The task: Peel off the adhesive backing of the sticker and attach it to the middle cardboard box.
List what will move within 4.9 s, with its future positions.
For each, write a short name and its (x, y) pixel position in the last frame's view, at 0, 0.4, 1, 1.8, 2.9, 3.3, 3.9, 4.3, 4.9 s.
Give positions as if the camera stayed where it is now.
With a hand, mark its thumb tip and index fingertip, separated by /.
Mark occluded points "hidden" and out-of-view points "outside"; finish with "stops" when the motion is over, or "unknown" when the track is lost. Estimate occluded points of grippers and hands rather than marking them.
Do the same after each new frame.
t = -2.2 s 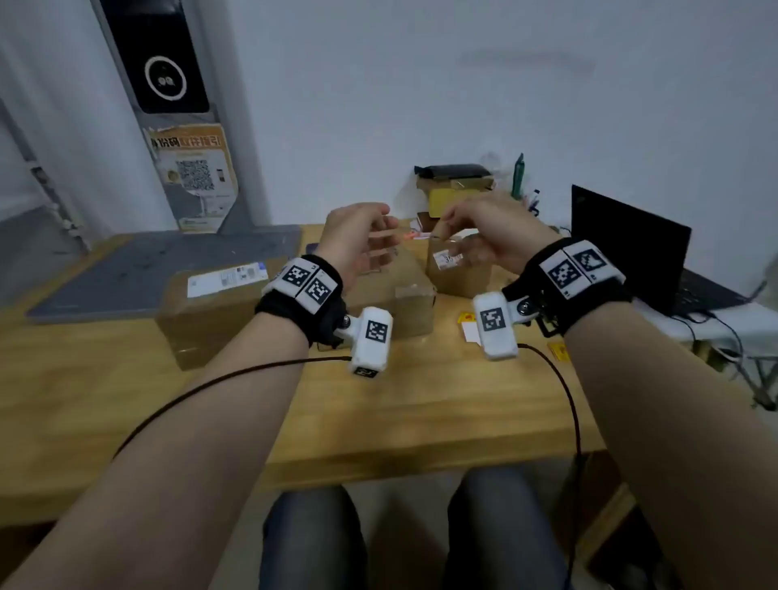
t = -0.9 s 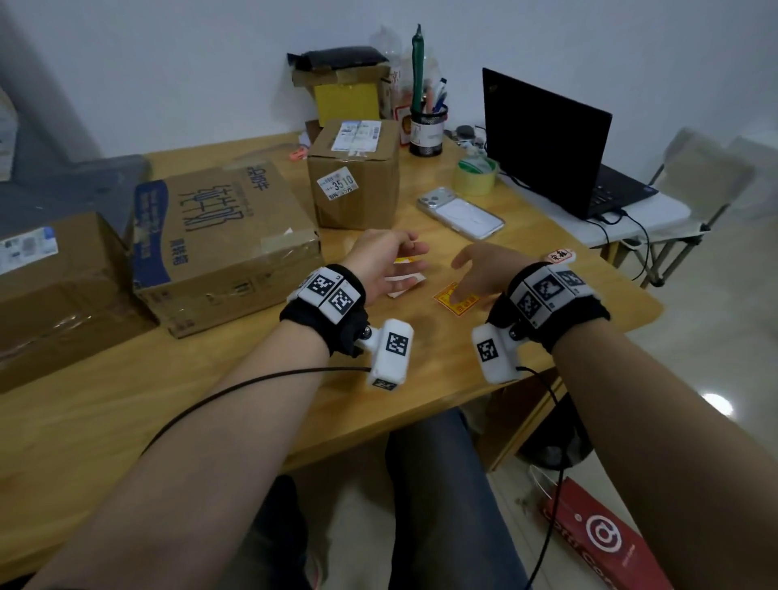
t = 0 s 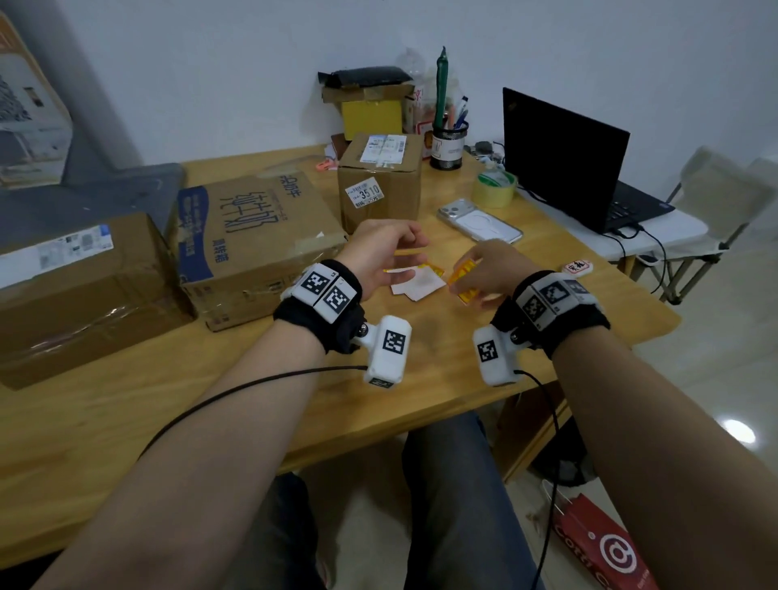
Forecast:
yellow and red fragile sticker: (463, 277) (345, 172) (258, 144) (258, 134) (268, 148) (266, 145) (289, 128) (303, 91) (283, 142)
white sticker backing paper: hidden hidden hidden hidden hidden (262, 142) (262, 144) (312, 177) hidden
left hand: (408, 240)/(423, 229) (311, 149)/(322, 163) (245, 145)/(253, 155) (258, 139)/(270, 144) (264, 140)/(275, 147) (261, 141)/(272, 150) (234, 148)/(239, 155) (290, 167)/(307, 168) (268, 154)/(276, 166)
right hand: (449, 292)/(459, 280) (341, 189)/(350, 195) (274, 152)/(293, 143) (275, 140)/(275, 143) (273, 134)/(277, 146) (279, 137)/(280, 150) (318, 122)/(318, 134) (333, 99)/(325, 100) (311, 152)/(310, 145)

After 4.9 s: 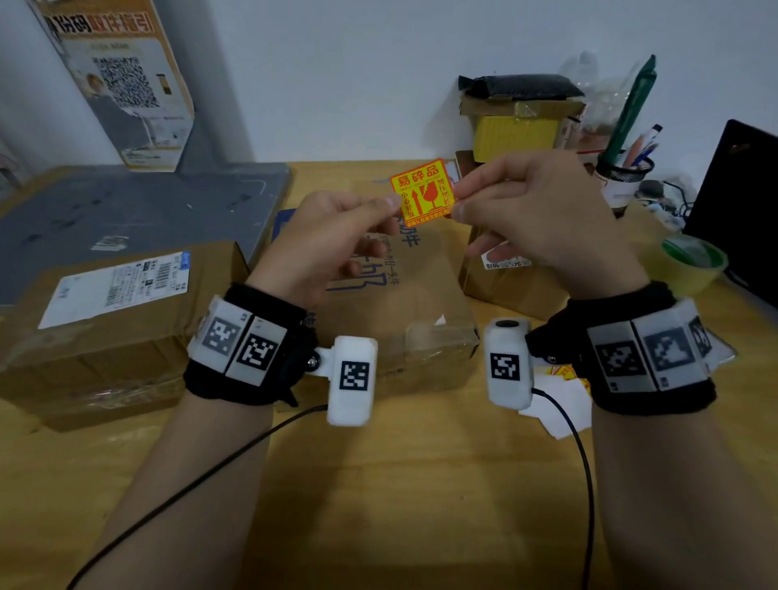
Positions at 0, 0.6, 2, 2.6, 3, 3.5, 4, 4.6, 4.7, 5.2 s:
yellow and red fragile sticker: (423, 193) (420, 262) (413, 300) (426, 314) (421, 323) stops
left hand: (394, 200)/(402, 217) (395, 229)/(396, 269) (391, 232)/(387, 289) (407, 291)/(394, 308) (391, 285)/(401, 296) (390, 288)/(399, 303) (398, 293)/(396, 302) (401, 289)/(398, 302) (401, 291)/(395, 302) (392, 288)/(394, 299)
right hand: (458, 208)/(457, 196) (430, 252)/(446, 271) (418, 305)/(447, 295) (437, 320)/(482, 319) (418, 304)/(412, 349) (410, 303)/(419, 329) (428, 310)/(447, 340) (442, 293)/(455, 328) (455, 299)/(467, 331) (432, 349)/(443, 340)

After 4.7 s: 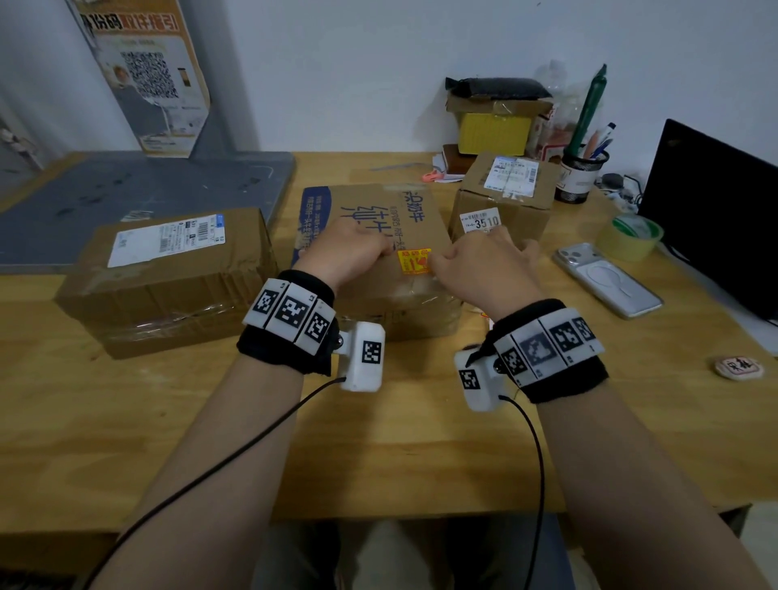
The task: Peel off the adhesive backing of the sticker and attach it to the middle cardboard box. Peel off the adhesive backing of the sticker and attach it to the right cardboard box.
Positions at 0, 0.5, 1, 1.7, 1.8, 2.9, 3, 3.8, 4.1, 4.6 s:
cardboard box with blue print: (379, 260) (379, 260) (373, 232) (351, 175) (350, 144) stops
small cardboard box with 3510 label: (504, 204) (504, 204) (504, 204) (504, 204) (504, 204) (401, 275) (394, 274) (397, 251) stops
yellow and red fragile sticker: (415, 262) (415, 262) (400, 233) (384, 176) (388, 183) stops
yellow and red fragile sticker: hidden hidden hidden hidden hidden hidden hidden (510, 328) (512, 327) (495, 245)
left hand: (398, 240)/(393, 252) (391, 237)/(393, 248) (361, 193)/(375, 197) (362, 172)/(375, 165) (395, 176)/(402, 166) (359, 252)/(341, 261) (354, 255)/(335, 258) (409, 226)/(430, 243) (425, 233)/(447, 253) (426, 196)/(442, 212)
right hand: (440, 250)/(449, 279) (422, 285)/(431, 282) (391, 264)/(407, 258) (399, 198)/(402, 178) (445, 168)/(436, 159) (449, 242)/(455, 254) (437, 246)/(445, 257) (500, 338)/(528, 337) (515, 340)/(521, 318) (498, 243)/(493, 237)

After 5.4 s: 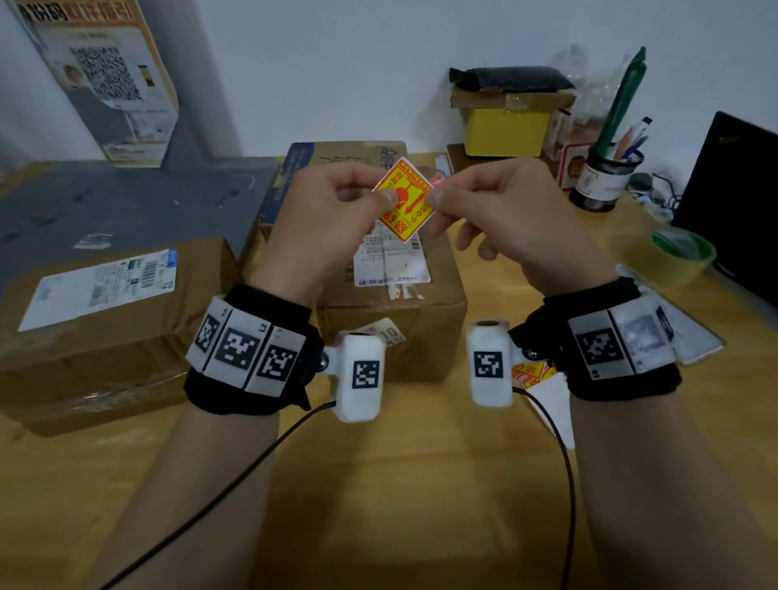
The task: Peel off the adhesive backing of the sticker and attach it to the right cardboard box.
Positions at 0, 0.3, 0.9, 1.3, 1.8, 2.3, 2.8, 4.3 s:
yellow and red fragile sticker: (405, 198) (416, 170) (421, 172) (422, 173) (422, 174) (427, 173) (431, 170) (415, 168)
left hand: (391, 190)/(399, 179) (397, 181)/(422, 170) (406, 164)/(430, 152) (410, 169)/(432, 151) (412, 170)/(434, 150) (413, 170)/(432, 152) (417, 164)/(431, 160) (384, 162)/(395, 170)
right hand: (437, 195)/(433, 204) (433, 175)/(428, 186) (433, 169)/(425, 174) (431, 170)/(423, 175) (430, 173)/(424, 178) (432, 175)/(429, 183) (438, 173)/(433, 185) (476, 169)/(458, 208)

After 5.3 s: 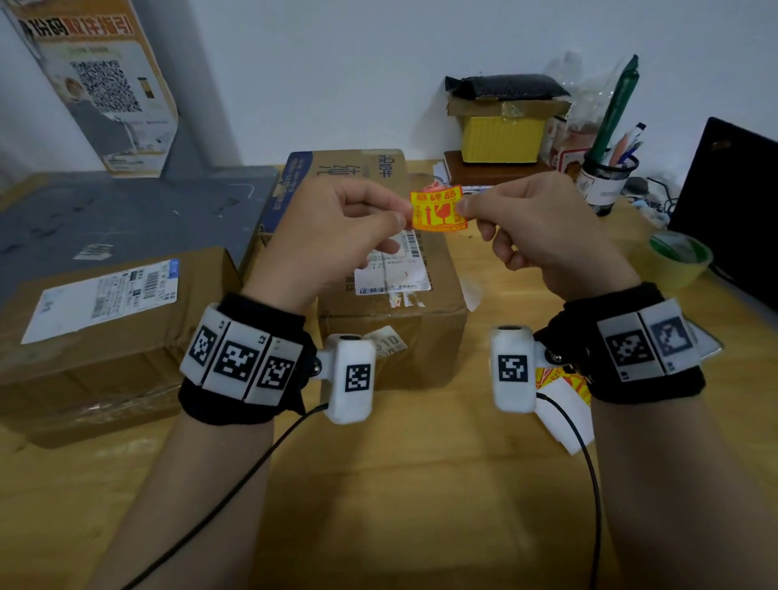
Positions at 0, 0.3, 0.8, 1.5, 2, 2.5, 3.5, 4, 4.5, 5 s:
yellow and red fragile sticker: (438, 209) (439, 261) (425, 291) (428, 297) (429, 305) (419, 314) stops
left hand: (397, 214)/(410, 211) (389, 242)/(397, 231) (397, 269)/(403, 245) (405, 274)/(401, 249) (401, 272)/(401, 251) (360, 267)/(377, 246) stops
right hand: (460, 202)/(469, 225) (459, 242)/(466, 267) (444, 263)/(452, 282) (444, 268)/(453, 285) (449, 246)/(453, 261) (415, 259)/(388, 277) (422, 257)/(406, 293) (449, 250)/(425, 274) (454, 247)/(448, 271) (456, 263)/(462, 305)

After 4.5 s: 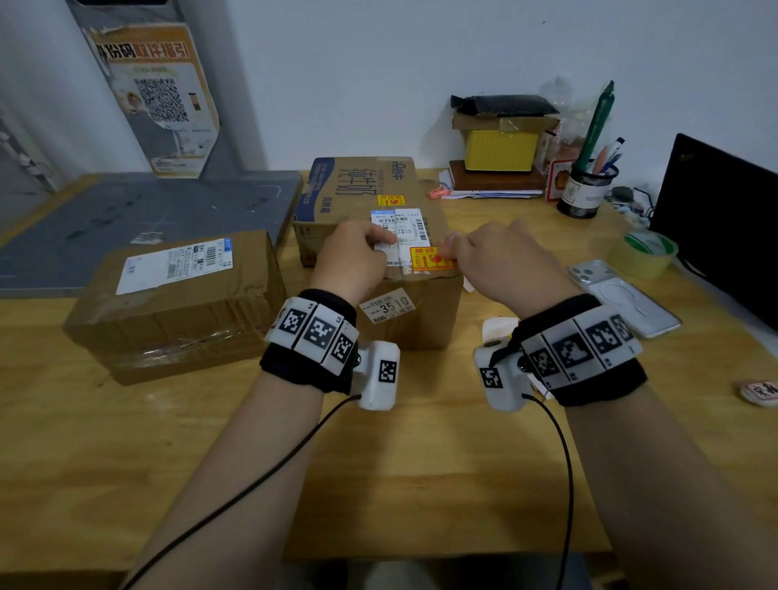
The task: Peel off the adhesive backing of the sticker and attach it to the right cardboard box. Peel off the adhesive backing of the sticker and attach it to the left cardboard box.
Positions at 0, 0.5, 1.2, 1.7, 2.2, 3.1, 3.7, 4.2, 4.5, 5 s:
small cardboard box with 3510 label: (404, 277) (404, 277) (411, 275) (489, 173) (494, 189) (487, 209) stops
long taped cardboard box with shipping label: (175, 304) (175, 304) (175, 304) (175, 304) (175, 304) (175, 304) (175, 304) (243, 303) (355, 296) (415, 268)
yellow and red fragile sticker: (430, 259) (430, 259) (440, 263) (537, 159) (522, 172) (512, 190) stops
left hand: (377, 247)/(394, 232) (378, 244)/(391, 232) (370, 256)/(371, 243) (434, 175)/(425, 150) (460, 197)/(466, 178) (320, 217)/(336, 199) (194, 298)/(141, 285) (229, 296)/(199, 293) (332, 285)/(314, 270) (395, 269)/(399, 239)
right hand: (453, 228)/(449, 251) (454, 239)/(459, 275) (455, 266)/(451, 281) (556, 177)/(536, 172) (523, 183)/(520, 161) (392, 249)/(383, 244) (246, 297)/(242, 287) (266, 293)/(273, 290) (376, 280)/(386, 276) (518, 280)/(512, 278)

